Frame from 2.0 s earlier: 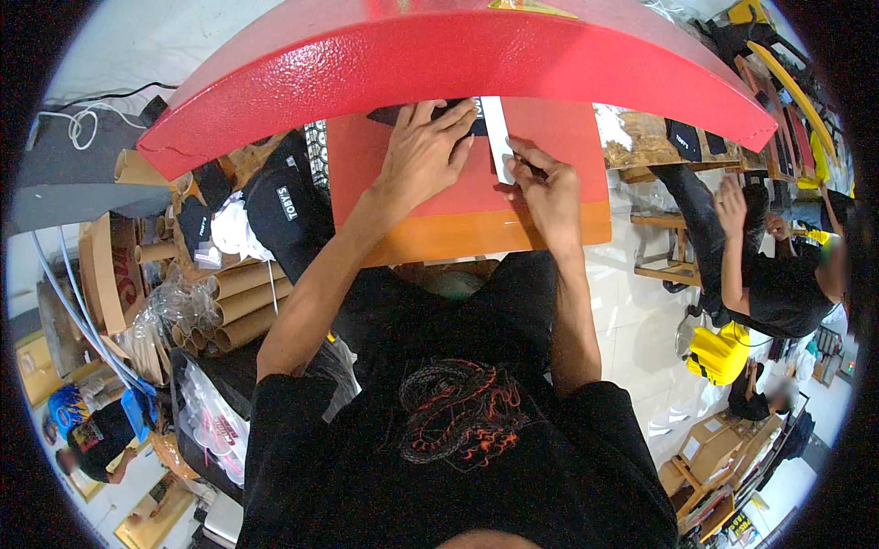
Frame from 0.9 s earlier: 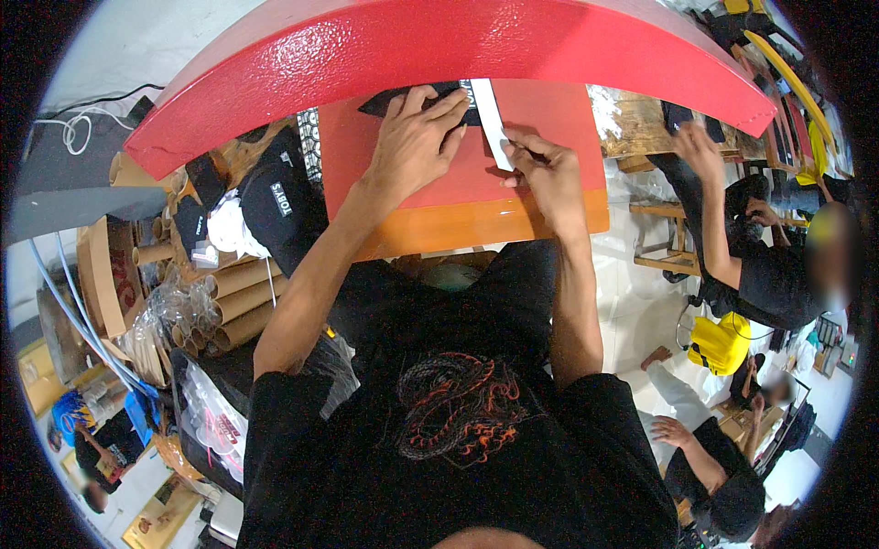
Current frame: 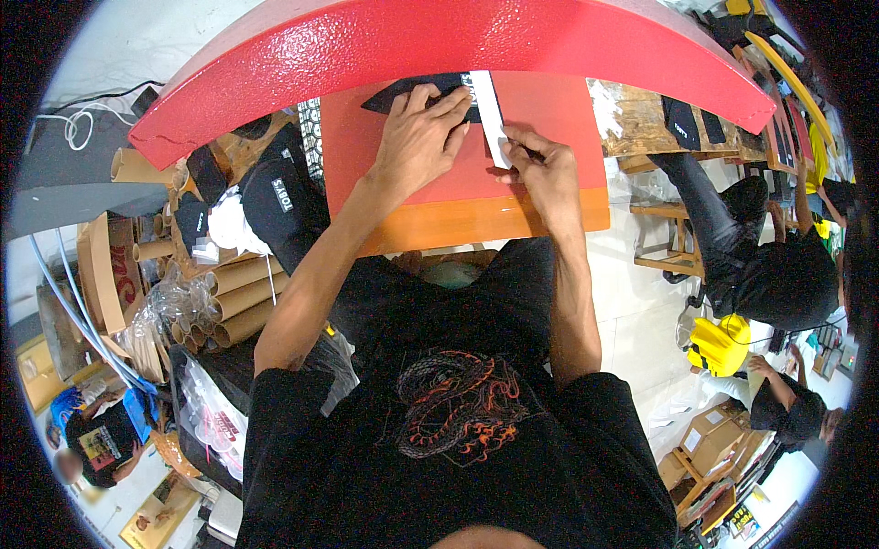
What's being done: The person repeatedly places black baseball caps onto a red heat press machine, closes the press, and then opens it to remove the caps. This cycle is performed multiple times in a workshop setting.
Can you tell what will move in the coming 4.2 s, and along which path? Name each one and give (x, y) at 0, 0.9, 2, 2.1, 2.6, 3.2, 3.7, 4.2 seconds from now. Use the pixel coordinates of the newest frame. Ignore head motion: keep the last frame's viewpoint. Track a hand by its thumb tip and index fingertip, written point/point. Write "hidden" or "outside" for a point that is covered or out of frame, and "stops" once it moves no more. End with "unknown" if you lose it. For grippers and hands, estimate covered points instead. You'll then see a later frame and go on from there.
white ruler strip: (490, 119) (491, 119) hidden hidden (562, 121) stops
black cap panel with logo: (426, 93) (429, 92) (432, 103) (437, 102) (448, 89) stops
red heat press lid with handle: (450, 33) (450, 33) (450, 33) (450, 33) (450, 33) (370, 127) (416, 113) (436, 113)
left hand: (462, 129)/(468, 99) (463, 127)/(466, 100) (460, 146)/(461, 111) (434, 208)/(436, 167) (348, 317)/(334, 288) (721, 212)/(676, 70) (541, 158)/(519, 160) (524, 197)/(538, 160)
right hand: (508, 143)/(503, 132) (514, 142)/(509, 129) (482, 83)/(479, 66) (494, 92)/(494, 78) unknown

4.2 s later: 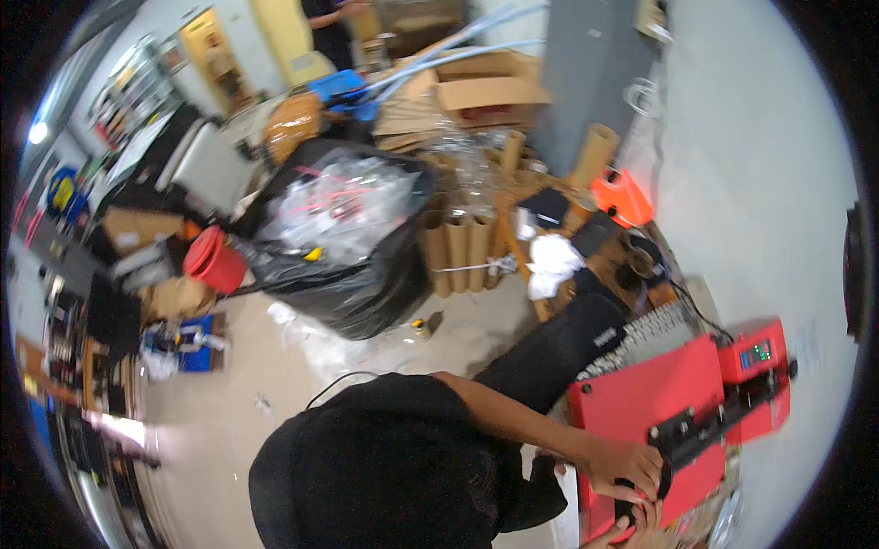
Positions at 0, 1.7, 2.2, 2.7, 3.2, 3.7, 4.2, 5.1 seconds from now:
black cap panel with logo: (662, 429) (662, 429) (662, 429) (659, 423) (659, 424) (659, 425) (659, 423) (584, 409)
red heat press lid with handle: (657, 432) (721, 422) stops
left hand: (636, 500)/(655, 499) (652, 413)/(664, 399) (659, 386)/(676, 373) (641, 390)/(654, 382) (593, 431)/(612, 432) (594, 431)/(611, 433) (593, 432)/(610, 433) (590, 375)/(585, 377)

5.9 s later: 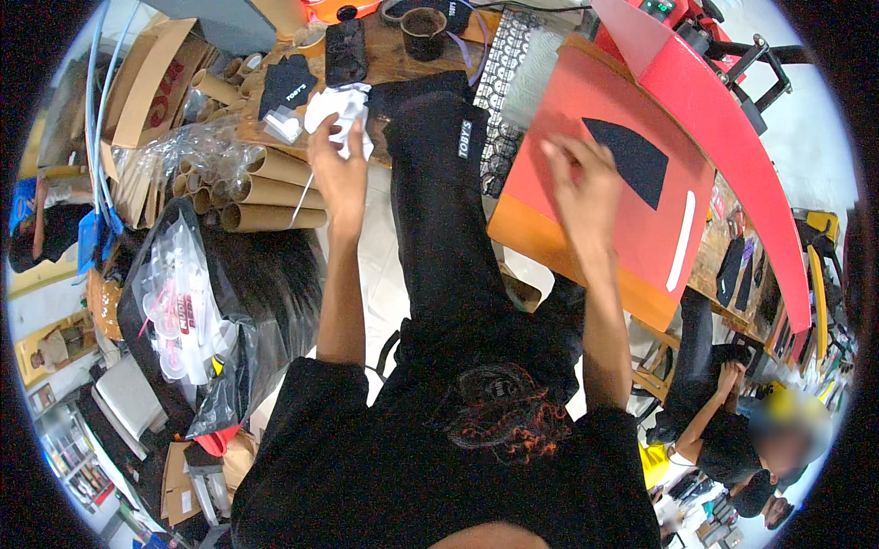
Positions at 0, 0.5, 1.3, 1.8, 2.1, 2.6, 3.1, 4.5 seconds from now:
white ruler strip: (683, 240) (683, 240) (683, 240) (683, 240) (683, 240) (683, 240) (684, 230) (651, 207)
small logo transfer film: hidden hidden hidden hidden (687, 216) (643, 167) (642, 164) (642, 174)
left hand: (360, 123)/(342, 114) (487, 127)/(485, 88) (443, 166)/(439, 123) (566, 207)/(578, 177) (614, 173)/(628, 159) (605, 170)/(638, 160) (600, 180)/(633, 169) (605, 185)/(639, 173)
right hand: (554, 149)/(558, 145) (665, 269)/(667, 259) (691, 223)/(693, 225) (720, 231)/(722, 230) (698, 215)/(693, 213) (642, 167)/(653, 167) (672, 255)/(680, 261) (652, 216)/(654, 205)

